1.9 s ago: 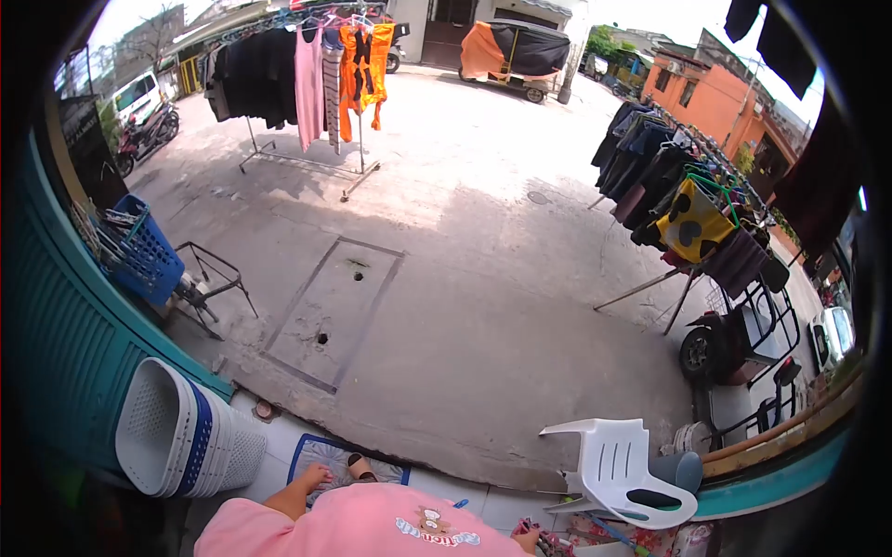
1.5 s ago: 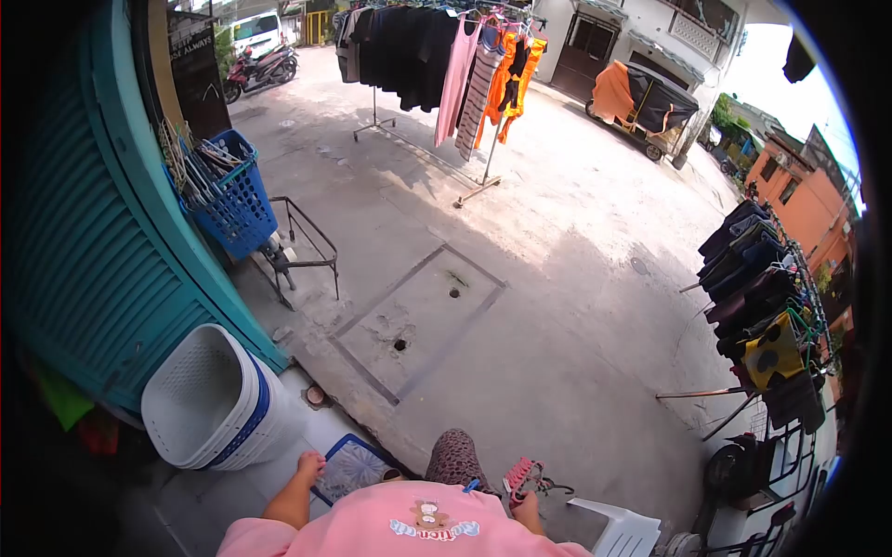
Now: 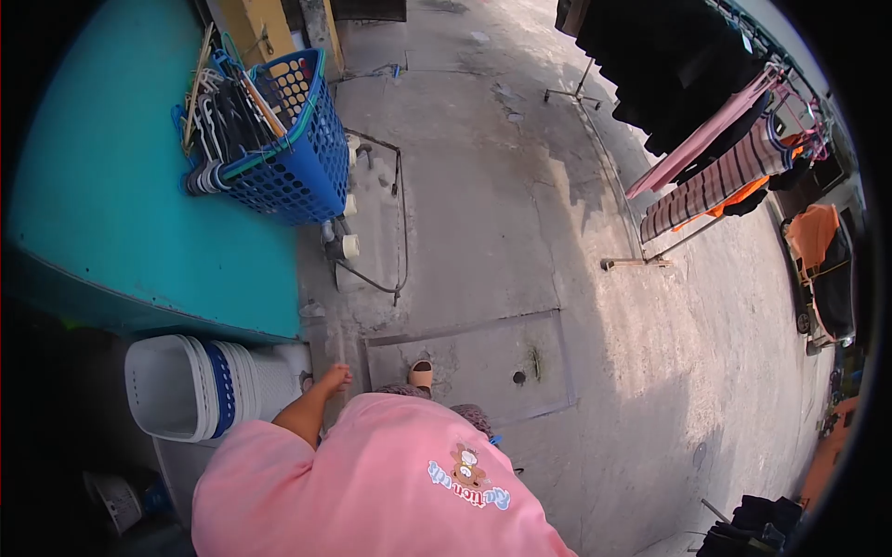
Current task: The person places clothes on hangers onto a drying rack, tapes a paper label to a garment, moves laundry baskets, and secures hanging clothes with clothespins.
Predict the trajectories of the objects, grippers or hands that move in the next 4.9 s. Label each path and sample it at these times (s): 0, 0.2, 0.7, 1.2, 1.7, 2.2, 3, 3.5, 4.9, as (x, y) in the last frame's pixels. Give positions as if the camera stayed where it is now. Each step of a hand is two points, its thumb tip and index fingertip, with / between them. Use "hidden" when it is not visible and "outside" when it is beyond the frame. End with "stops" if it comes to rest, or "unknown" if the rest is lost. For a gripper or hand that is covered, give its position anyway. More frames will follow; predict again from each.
pink and black clip hanger: hidden (523, 386) (512, 148) (448, 89) (363, 45) (257, 7) (124, 107) (141, 163) (195, 70)
left hand: (348, 371)/(348, 368) (372, 303)/(370, 297) (485, 155)/(476, 123) (405, 103)/(393, 95) (350, 15)/(326, 22) outside (145, 95)/(132, 98) (147, 162)/(144, 168) (292, 62)/(286, 63)
right hand: (522, 453)/(525, 446) (534, 414)/(535, 404) (580, 172)/(573, 165) (501, 71)/(501, 69) (426, 33)/(426, 32) (376, 46)/(371, 50) (388, 90)/(387, 96) (368, 74)/(366, 78) (310, 146)/(308, 149)

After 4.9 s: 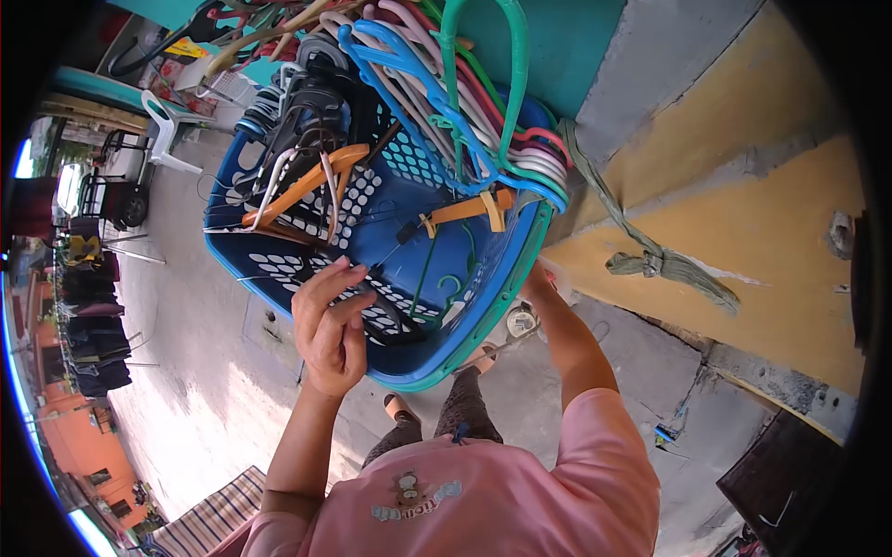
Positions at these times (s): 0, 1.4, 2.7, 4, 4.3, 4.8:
blue clothespin: hidden (258, 436) (167, 414) (142, 515) (153, 530) (214, 554)
left hand: (352, 311)/(366, 298) (256, 452)/(266, 442) (168, 408)/(172, 404) (212, 494)/(215, 493) (222, 505)/(226, 505) (252, 539)/(263, 540)
right hand: (501, 266)/(501, 262) (244, 429)/(260, 435) (164, 412)/(164, 411) (144, 513)/(146, 514) (151, 525)/(154, 529) (211, 552)/(213, 552)

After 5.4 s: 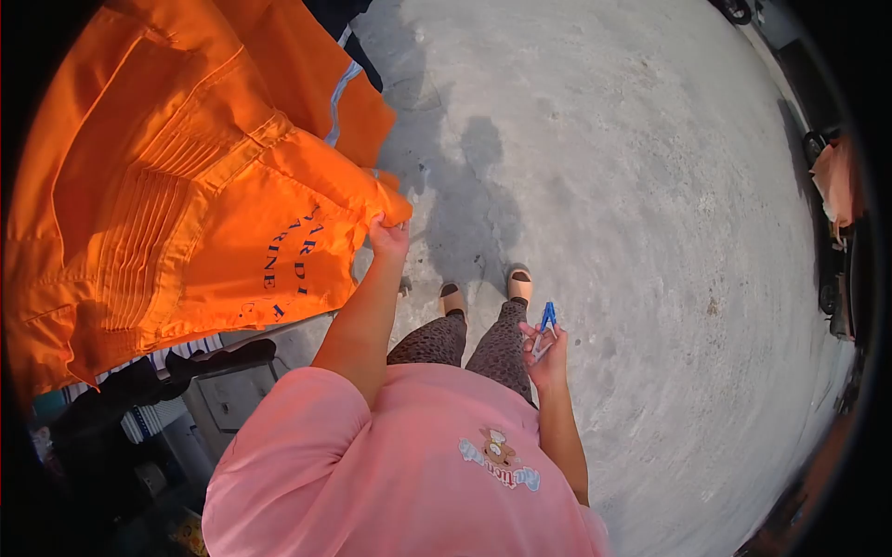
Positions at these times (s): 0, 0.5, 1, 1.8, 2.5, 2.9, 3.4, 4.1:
blue clothespin: (549, 316) (482, 264) (561, 106) (592, 161) (600, 231) (564, 300) (532, 271) (516, 252)
orange coveralls on a pink hanger: (188, 195) (216, 222) (271, 35) (104, 195) (25, 322) (74, 318) (43, 282) (38, 271)
left hand: (379, 211)/(383, 202) (400, 285)/(432, 269) (448, 301)/(450, 296) (458, 164)/(455, 140) (430, 271)/(421, 237) (438, 368)/(466, 347) (414, 170)/(398, 141) (452, 142)/(450, 78)
right hand: (558, 324)/(540, 327) (483, 263)/(472, 263) (560, 127)/(531, 115) (609, 160)/(591, 151) (619, 217)/(605, 166) (594, 260)/(573, 215) (563, 237)/(558, 200) (553, 212)/(514, 169)

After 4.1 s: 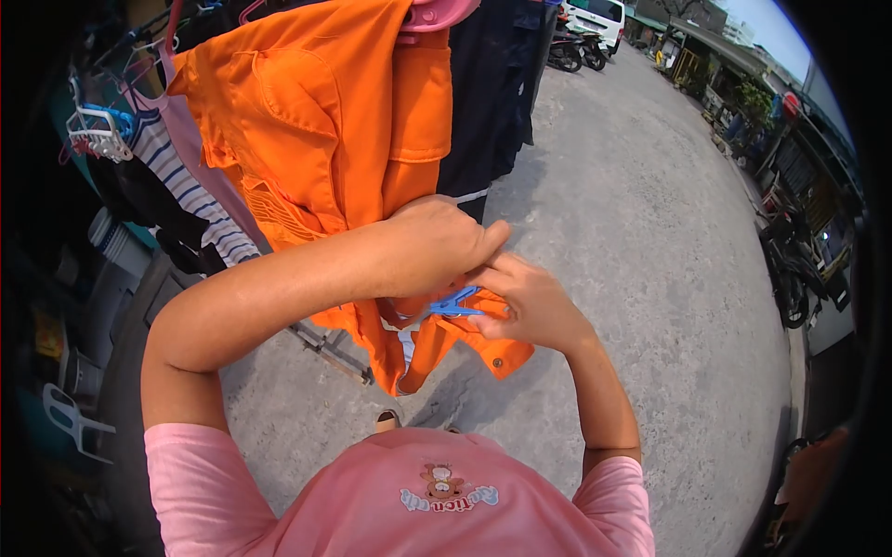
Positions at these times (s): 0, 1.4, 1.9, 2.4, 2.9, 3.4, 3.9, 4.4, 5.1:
blue clothespin: (454, 304) (462, 245) hidden hidden hidden hidden hidden hidden hidden
white clothespin: hidden (426, 356) (332, 328) (279, 300) (236, 285) hidden hidden hidden hidden
orange coveralls on a pink hanger: (321, 146) (353, 167) (406, 159) (414, 225) (414, 218) (342, 188) (361, 183) (417, 161) (389, 157)
left hand: (464, 264)/(477, 244) (304, 295)/(300, 287) (277, 263)/(268, 260) (273, 259)/(271, 262) (273, 272)/(273, 274) (264, 282)/(257, 281) (261, 278)/(258, 276) (311, 275)/(321, 266) (314, 267)/(309, 253)
right hand: (480, 313)/(476, 286) (409, 361)/(402, 346) (318, 338)/(311, 328) (268, 306)/(266, 301) (228, 287)/(212, 274) (265, 252)/(257, 246) (277, 248)/(262, 245) (305, 238)/(293, 232) (274, 252)/(277, 226)

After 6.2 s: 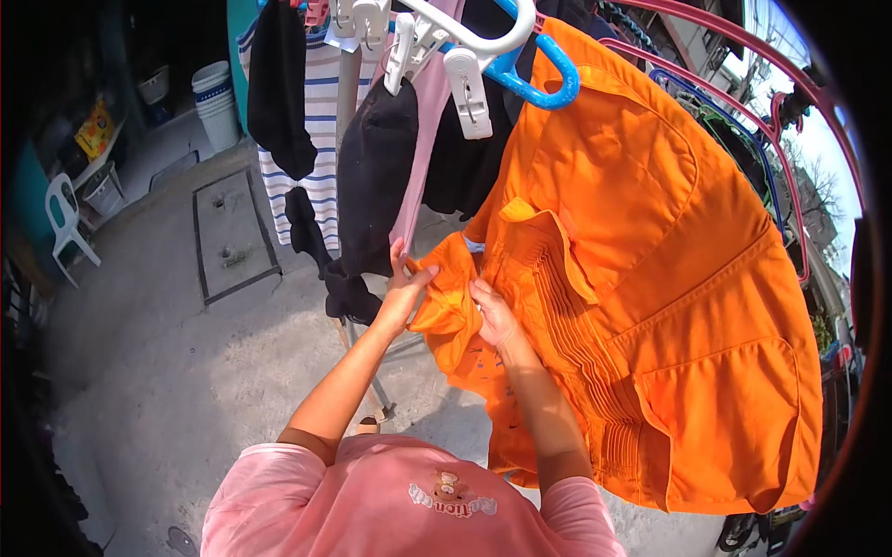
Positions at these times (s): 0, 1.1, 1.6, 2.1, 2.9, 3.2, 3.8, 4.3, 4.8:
white clothespin: hidden (503, 362) (536, 353) hidden hidden hidden (665, 325) stops
orange coveralls on a pink hanger: (627, 306) (588, 276) (600, 267) (590, 286) (597, 286) (598, 281) (583, 288) (630, 285) (580, 261)
left hand: (432, 271)/(404, 242) (355, 191)/(342, 176) (366, 171)/(351, 154) (359, 176)/(343, 161) (363, 164)/(344, 149) (366, 166)/(346, 149) (448, 250)/(413, 210) (434, 332)/(414, 294) (375, 336)/(349, 299)
right hand: (473, 282)/(456, 272) (485, 371)/(469, 369) (517, 379)/(492, 366) (395, 166)/(404, 135) (431, 124)/(425, 109) (410, 129)/(408, 107) unknown

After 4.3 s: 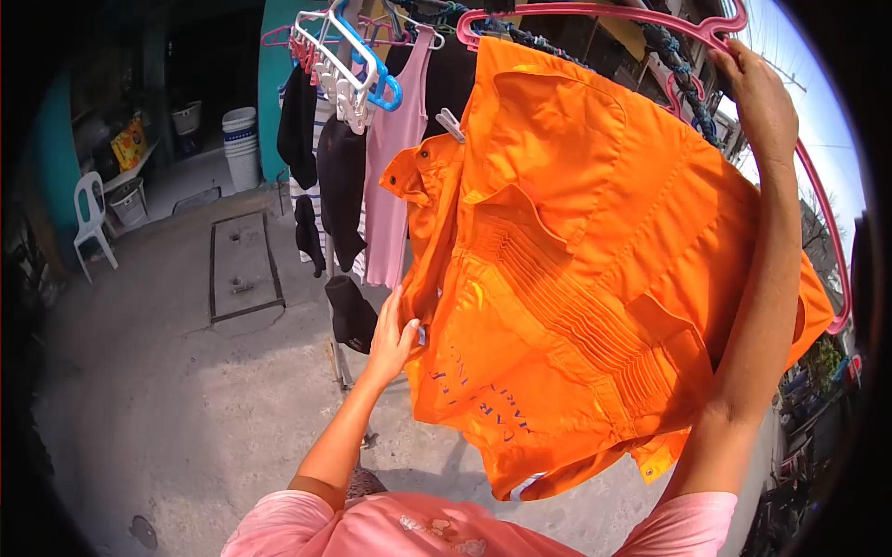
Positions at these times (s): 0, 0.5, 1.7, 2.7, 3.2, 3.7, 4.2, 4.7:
orange coveralls on a pink hanger: (585, 272) (539, 256) (380, 222) (403, 211) (428, 236) (410, 241) stops
left hand: (412, 321)/(396, 287) (361, 321)/(343, 295) (404, 430)/(375, 417) (517, 427)/(454, 408) (455, 408)/(436, 389) (418, 468)/(391, 458) (516, 424)/(509, 422) (571, 225)/(567, 198)
right hand: (713, 49)/(730, 44) (695, 30)/(700, 17) (474, 42)/(478, 40) outside (518, 59)/(513, 54) (642, 99)/(651, 90) (641, 118)/(644, 115) (633, 165)/(638, 155)

